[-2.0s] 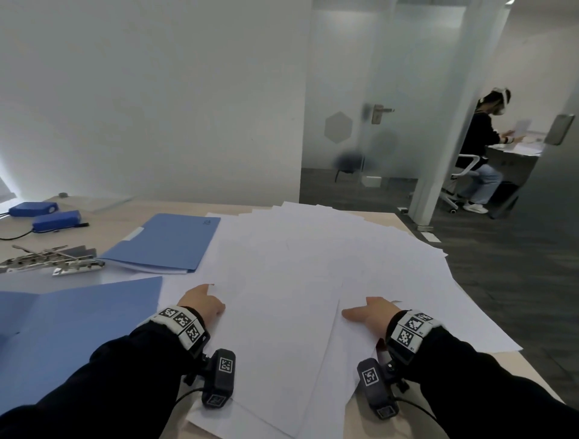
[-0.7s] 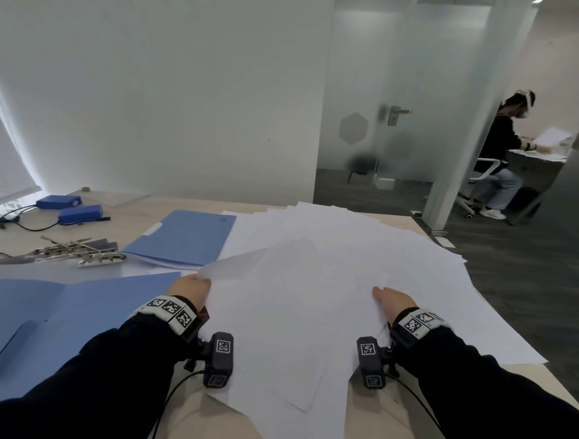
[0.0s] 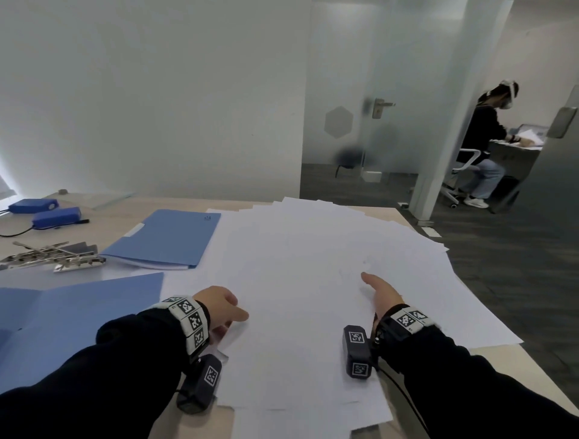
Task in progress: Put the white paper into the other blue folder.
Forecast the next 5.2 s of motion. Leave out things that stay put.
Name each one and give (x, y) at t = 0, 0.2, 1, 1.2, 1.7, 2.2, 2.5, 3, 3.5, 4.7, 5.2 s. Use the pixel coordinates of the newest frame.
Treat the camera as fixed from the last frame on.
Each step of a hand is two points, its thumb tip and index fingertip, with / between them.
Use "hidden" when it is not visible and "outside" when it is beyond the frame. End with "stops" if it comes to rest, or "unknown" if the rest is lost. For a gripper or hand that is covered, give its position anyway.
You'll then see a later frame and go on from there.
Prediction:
stack of white paper sheets: (297, 330) (303, 334) (311, 326) (312, 308) (320, 295) (313, 321) (311, 318) (310, 298) (312, 189) (315, 254) (312, 268)
left hand: (245, 317)/(238, 307) (260, 322)/(256, 308) (276, 302)/(275, 288) (259, 291)/(243, 276) (265, 288)/(259, 297) (275, 314)/(272, 303) (271, 305)/(268, 302) (276, 292)/(273, 288) (273, 203)/(266, 194) (284, 290)/(280, 272) unknown
right hand: (355, 276)/(352, 283) (342, 293)/(347, 293) (347, 308)/(349, 300) (353, 292)/(351, 285) (361, 263)/(360, 264) (343, 286)/(349, 284) (345, 302)/(345, 296) (339, 290)/(341, 287) (351, 209)/(351, 204) (335, 287)/(333, 277) unknown

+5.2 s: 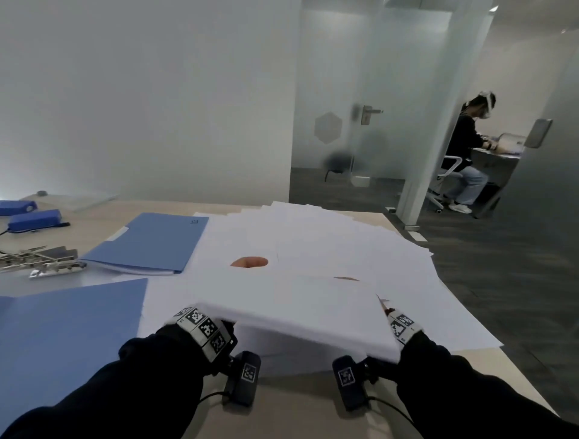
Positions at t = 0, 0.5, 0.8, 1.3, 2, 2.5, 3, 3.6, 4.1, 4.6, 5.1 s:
stack of white paper sheets: (299, 273) (296, 287) (297, 271) (251, 274) (263, 281) (267, 280) (259, 274) (322, 281) (357, 301) (400, 257) (333, 236)

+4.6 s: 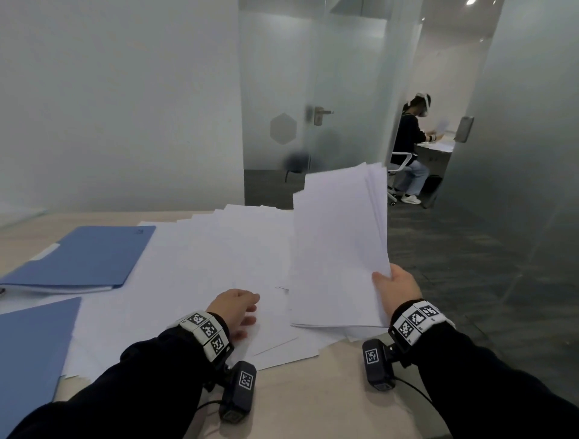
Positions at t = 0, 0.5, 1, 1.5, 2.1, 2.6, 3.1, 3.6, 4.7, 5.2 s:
stack of white paper sheets: (339, 249) (271, 234) (256, 252) (252, 262) (253, 259) (262, 253) (260, 253) (260, 261) (239, 252) (244, 266)
left hand: (257, 293)/(256, 297) (230, 247)/(224, 235) (215, 273)/(214, 256) (216, 257)/(212, 239) (192, 174)/(210, 191) (225, 236)/(222, 232) (225, 262)/(222, 259) (229, 287)/(226, 279) (203, 278)/(198, 276) (208, 254)/(202, 237)
right hand: (377, 274)/(370, 272) (312, 265)/(310, 259) (280, 268)/(283, 257) (282, 242)/(283, 235) (297, 190)/(287, 211) (288, 234)/(288, 228) (282, 270)/(281, 265) (277, 292)/(279, 284) (285, 258)/(273, 255) (284, 231)/(288, 221)

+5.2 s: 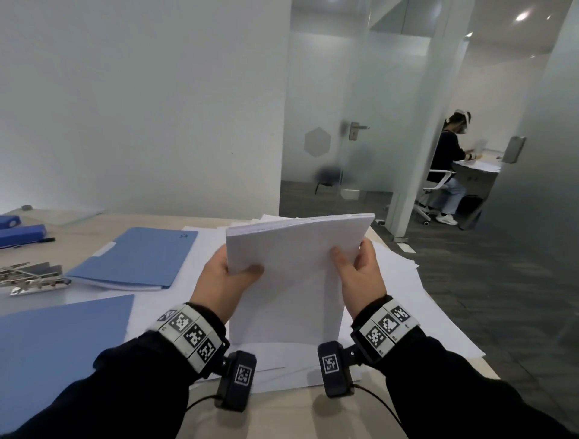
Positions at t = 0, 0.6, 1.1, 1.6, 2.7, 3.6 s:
stack of white paper sheets: (294, 281) (294, 274) (297, 278) (292, 279) (176, 296) (28, 368)
blue folder with white label: (50, 353) (50, 353) (50, 353) (50, 353) (50, 353) outside
left hand: (260, 266)/(257, 249) (255, 237)/(254, 226) (252, 245)/(256, 243) (256, 265)/(255, 264) (133, 294)/(124, 291) outside
right hand: (335, 249)/(339, 239) (341, 232)/(343, 223) (340, 246)/(338, 240) (327, 278)/(324, 274) (224, 299)/(215, 296) (76, 361)/(92, 355)

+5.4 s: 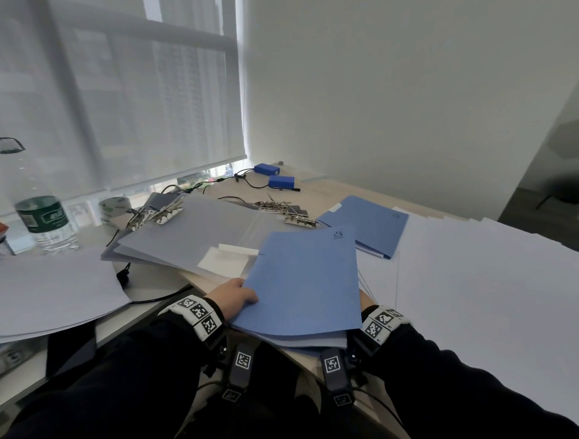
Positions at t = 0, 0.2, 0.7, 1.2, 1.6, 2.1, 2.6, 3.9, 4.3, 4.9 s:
stack of white paper sheets: (308, 340) (314, 343) (362, 323) hidden hidden hidden hidden hidden hidden hidden
blue folder with white label: (303, 282) (305, 283) (344, 255) (436, 286) (491, 306) (491, 318) (489, 320) (426, 275) (382, 225) (368, 213)
left hand: (260, 298)/(255, 294) (259, 302)/(259, 287) (294, 278)/(292, 256) (382, 296)/(377, 275) (400, 253)/(394, 244) (416, 258)/(405, 267) (419, 261)/(418, 270) (378, 282)/(373, 277) (321, 238)/(327, 247) (320, 225)/(316, 224)
right hand: (331, 290)/(328, 288) (343, 286)/(341, 291) (406, 257)/(390, 260) (474, 319)/(463, 308) (533, 346)/(526, 331) (555, 352)/(538, 332) (558, 354)/(540, 336) (469, 302)/(459, 293) (418, 267)/(415, 255) (389, 239)/(387, 232)

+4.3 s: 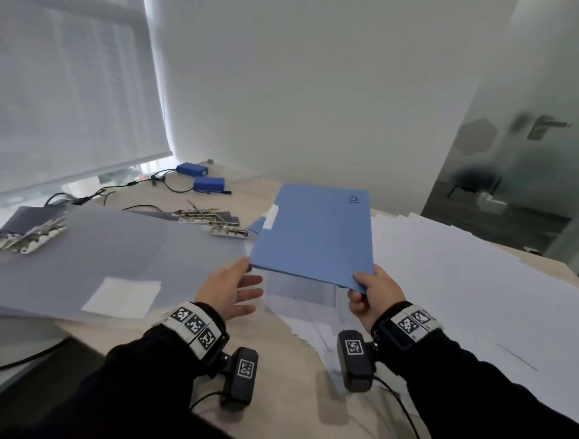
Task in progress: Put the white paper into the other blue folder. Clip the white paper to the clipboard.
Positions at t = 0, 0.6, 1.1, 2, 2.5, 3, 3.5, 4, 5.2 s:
blue folder with white label: (317, 235) (304, 219) (303, 220) (309, 220) stops
second bunch of white paper sheets: hidden hidden hidden hidden (433, 341) (433, 341) (456, 350) (445, 350) (442, 344)
left hand: (247, 258)/(256, 267) (251, 236)/(248, 235) (276, 235)/(281, 236) (320, 248)/(323, 250) (386, 300)/(346, 286) (389, 300)/(378, 303) (403, 314)/(399, 319) (404, 316)/(395, 314) (404, 319)/(398, 321)
right hand: (355, 279)/(352, 267) (327, 246)/(324, 238) (328, 242)/(328, 242) (381, 247)/(378, 248) (559, 348)/(550, 339) (522, 371)/(514, 357) (514, 353)/(512, 361) (506, 342)/(507, 349) (493, 329)/(493, 332)

